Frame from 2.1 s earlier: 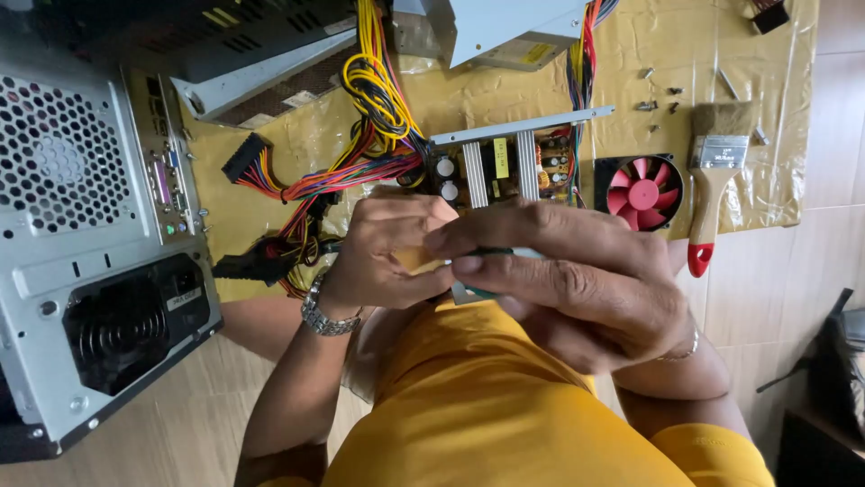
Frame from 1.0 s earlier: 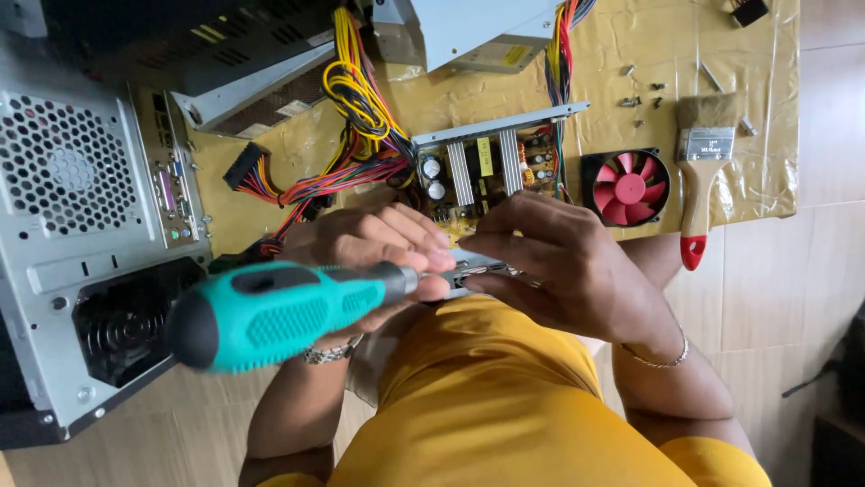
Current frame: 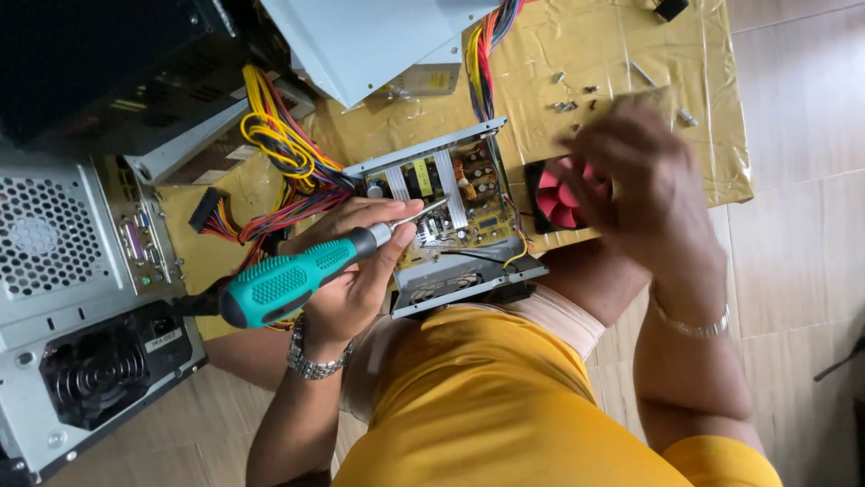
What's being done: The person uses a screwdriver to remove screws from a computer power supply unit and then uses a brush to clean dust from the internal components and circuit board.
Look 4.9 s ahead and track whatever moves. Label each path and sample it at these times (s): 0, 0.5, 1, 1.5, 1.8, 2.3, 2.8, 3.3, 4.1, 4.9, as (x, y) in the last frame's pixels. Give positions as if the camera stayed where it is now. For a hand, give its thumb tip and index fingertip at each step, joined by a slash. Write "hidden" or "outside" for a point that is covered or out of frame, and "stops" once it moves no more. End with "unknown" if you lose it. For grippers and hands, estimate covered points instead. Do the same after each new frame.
teal-handled screwdriver: (327, 260) (395, 241) (550, 271) (654, 253) (547, 218) (415, 222) (387, 212) (417, 206) (306, 214) (300, 231)
open power supply unit with circuit board: (446, 221) (446, 221) (446, 221) (446, 221) (444, 244) (425, 245) (411, 247) (413, 250) (407, 253) (376, 274)
left hand: (409, 223)/(407, 214) (471, 220)/(470, 204) (544, 247)/(545, 234) (398, 342)/(389, 298) (430, 346)/(420, 321) (352, 283)/(348, 262) (344, 273)/(341, 250) (351, 270)/(345, 250) (358, 273)/(349, 251) (329, 267)/(259, 202)
right hand: (550, 159)/(555, 149) (505, 311)/(506, 288) (555, 329)/(598, 229) (685, 287)/(726, 235) (575, 240)/(629, 203) (452, 245)/(445, 221) (410, 231)/(415, 204) (425, 229)/(481, 175) (331, 222)/(312, 181) (328, 252)/(309, 193)

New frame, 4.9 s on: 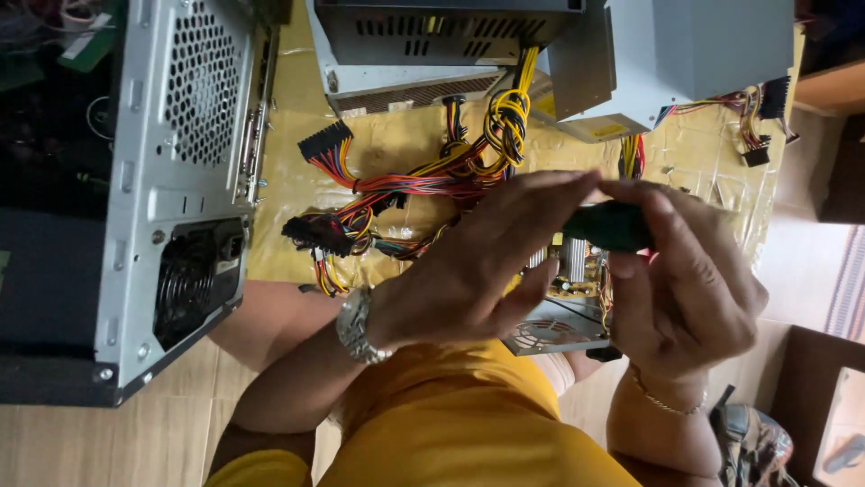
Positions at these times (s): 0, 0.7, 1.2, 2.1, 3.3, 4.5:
teal-handled screwdriver: (595, 225) (593, 227) (586, 222) (587, 218) (595, 222) (735, 290)
left hand: (560, 262)/(587, 185) (589, 244)/(590, 204) (593, 241)/(584, 198) (572, 241)/(586, 196) (584, 243)/(585, 204) (829, 340)/(763, 287)
right hand: (622, 254)/(653, 198) (596, 279)/(622, 227) (596, 279)/(632, 226) (630, 237)/(625, 204) (605, 247)/(643, 210) (664, 292)/(653, 288)

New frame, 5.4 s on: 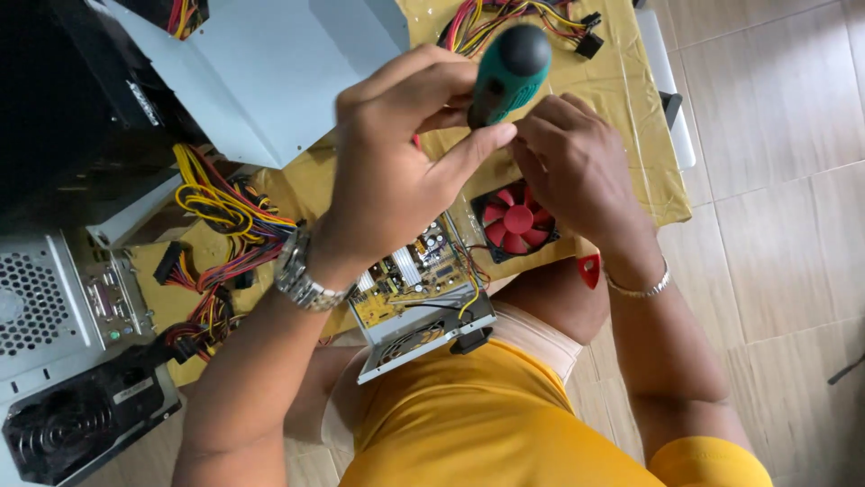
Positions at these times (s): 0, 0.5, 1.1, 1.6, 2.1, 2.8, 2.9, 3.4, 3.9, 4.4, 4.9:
teal-handled screwdriver: (503, 84) (520, 59) (596, 189) (648, 175) (612, 145) stops
wooden paintbrush with red handle tip: (587, 265) (587, 265) (587, 265) (587, 265) (587, 265) (587, 265) (587, 265) (587, 265) (505, 221) (571, 296) (497, 295)
open power supply unit with circuit board: (412, 277) (412, 277) (412, 277) (412, 277) (412, 277) (412, 277) (412, 277) (394, 272) (377, 275) (377, 276) (372, 282)
left hand: (510, 121)/(495, 101) (497, 104)/(488, 96) (579, 155)/(572, 169) (616, 195)/(633, 178) (346, 366)/(347, 321) (329, 348)/(323, 303) (340, 315)/(317, 284) (362, 293)/(325, 264) (396, 391)/(367, 336) (391, 366)/(387, 345) (340, 306)/(314, 284)
right hand: (512, 133)/(539, 157) (558, 261)/(563, 266) (673, 345)/(674, 240) (633, 197)/(650, 164) (613, 174)/(625, 148) (579, 246)/(586, 240) (562, 253)/(569, 253) (533, 295)/(557, 266) (585, 277)/(593, 269) (708, 329)/(733, 306) (515, 259)/(521, 237)

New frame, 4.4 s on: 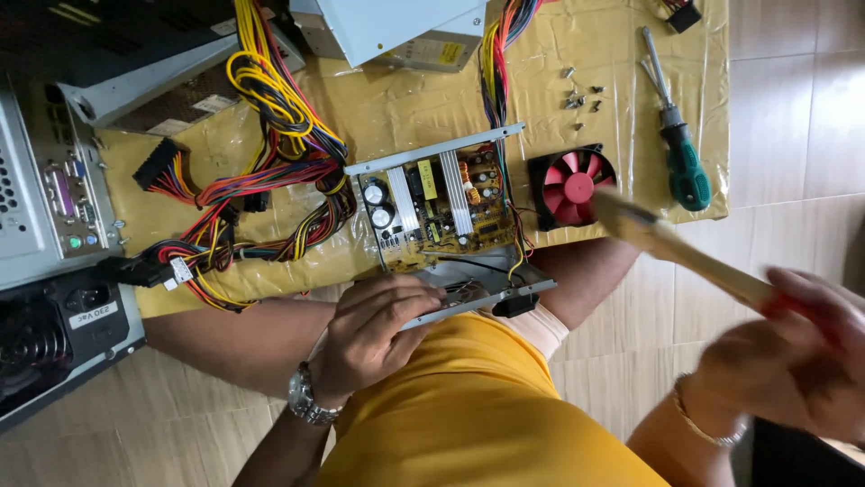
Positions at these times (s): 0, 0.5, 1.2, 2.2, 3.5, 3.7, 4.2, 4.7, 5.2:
wooden paintbrush with red handle tip: (710, 271) (682, 256) (567, 203) (584, 219) (580, 209) (566, 221) (558, 221) (547, 243) (554, 251)
left hand: (441, 324)/(439, 300) (394, 250)/(372, 220) (412, 233)/(378, 194) (414, 234)/(377, 195) (421, 236)/(384, 195) (422, 236)/(385, 196) (421, 235)/(384, 195) (413, 236)/(375, 196) (407, 235)/(372, 194)
right hand: (810, 324)/(825, 305) (598, 228)/(605, 207) (544, 189)/(553, 187) (536, 200)/(553, 202) (543, 188)/(554, 201) (518, 219)/(541, 217) (524, 205)/(540, 218) (530, 240)/(525, 230) (531, 244)/(544, 245)

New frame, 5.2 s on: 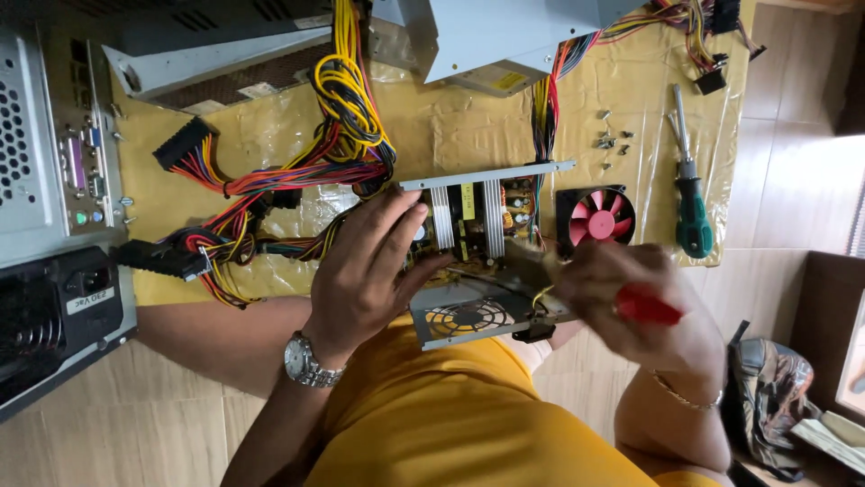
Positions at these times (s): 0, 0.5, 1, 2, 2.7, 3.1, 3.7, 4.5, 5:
wooden paintbrush with red handle tip: (581, 284) (597, 271) (636, 294) (454, 312) (459, 277) (466, 263) (529, 259) (505, 265) (519, 254)
open power supply unit with circuit board: (480, 252) (484, 250) (480, 252) (457, 246) (437, 239) (445, 243) (456, 258) stops
left hand: (448, 254)/(422, 209) (435, 256)/(419, 209) (434, 263)/(424, 233) (384, 256)/(408, 238) (375, 253)/(393, 214) (376, 255)/(398, 214) (410, 257)/(406, 229) (422, 252)/(414, 225) (422, 250)/(414, 226)
right hand: (569, 277)/(581, 280) (561, 268)/(575, 267) (597, 280)/(615, 270) (429, 293)/(460, 315) (433, 277)/(440, 258) (437, 259)/(452, 253) (492, 254)/(498, 266) (467, 271)/(481, 259) (493, 241)/(503, 241)

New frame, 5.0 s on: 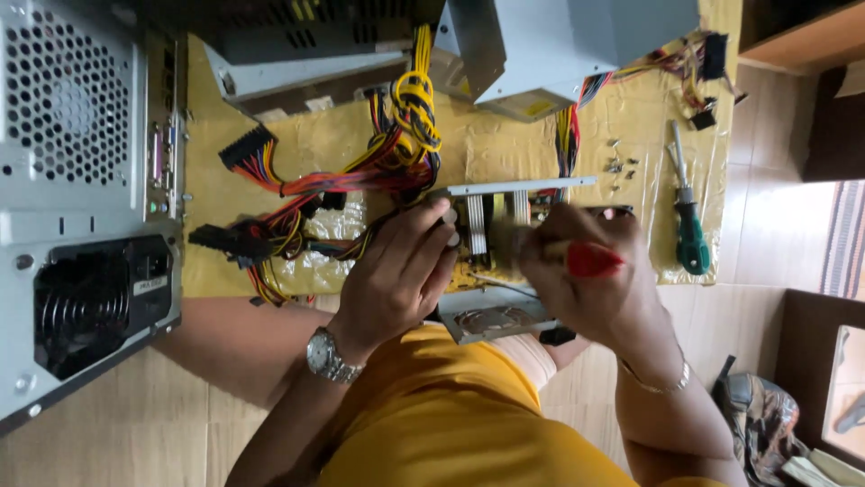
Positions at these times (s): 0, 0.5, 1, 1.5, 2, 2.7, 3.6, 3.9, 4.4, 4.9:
wooden paintbrush with red handle tip: (551, 250) (546, 265) (518, 279) (558, 313) (632, 298) (609, 265) (629, 262) (616, 230) (601, 228) (619, 230)
open power supply unit with circuit board: (497, 254) (496, 250) (497, 246) (507, 252) (514, 252) (515, 251) (512, 251) (511, 250) (512, 256) (512, 263)
right hand: (528, 238)/(536, 238) (505, 258)/(518, 265) (500, 269)/(514, 273) (516, 314)/(509, 294) (584, 296)/(589, 284) (572, 251)/(588, 266) (594, 241)/(604, 255) (598, 206)/(608, 224) (570, 208)/(587, 217) (586, 211)/(597, 231)

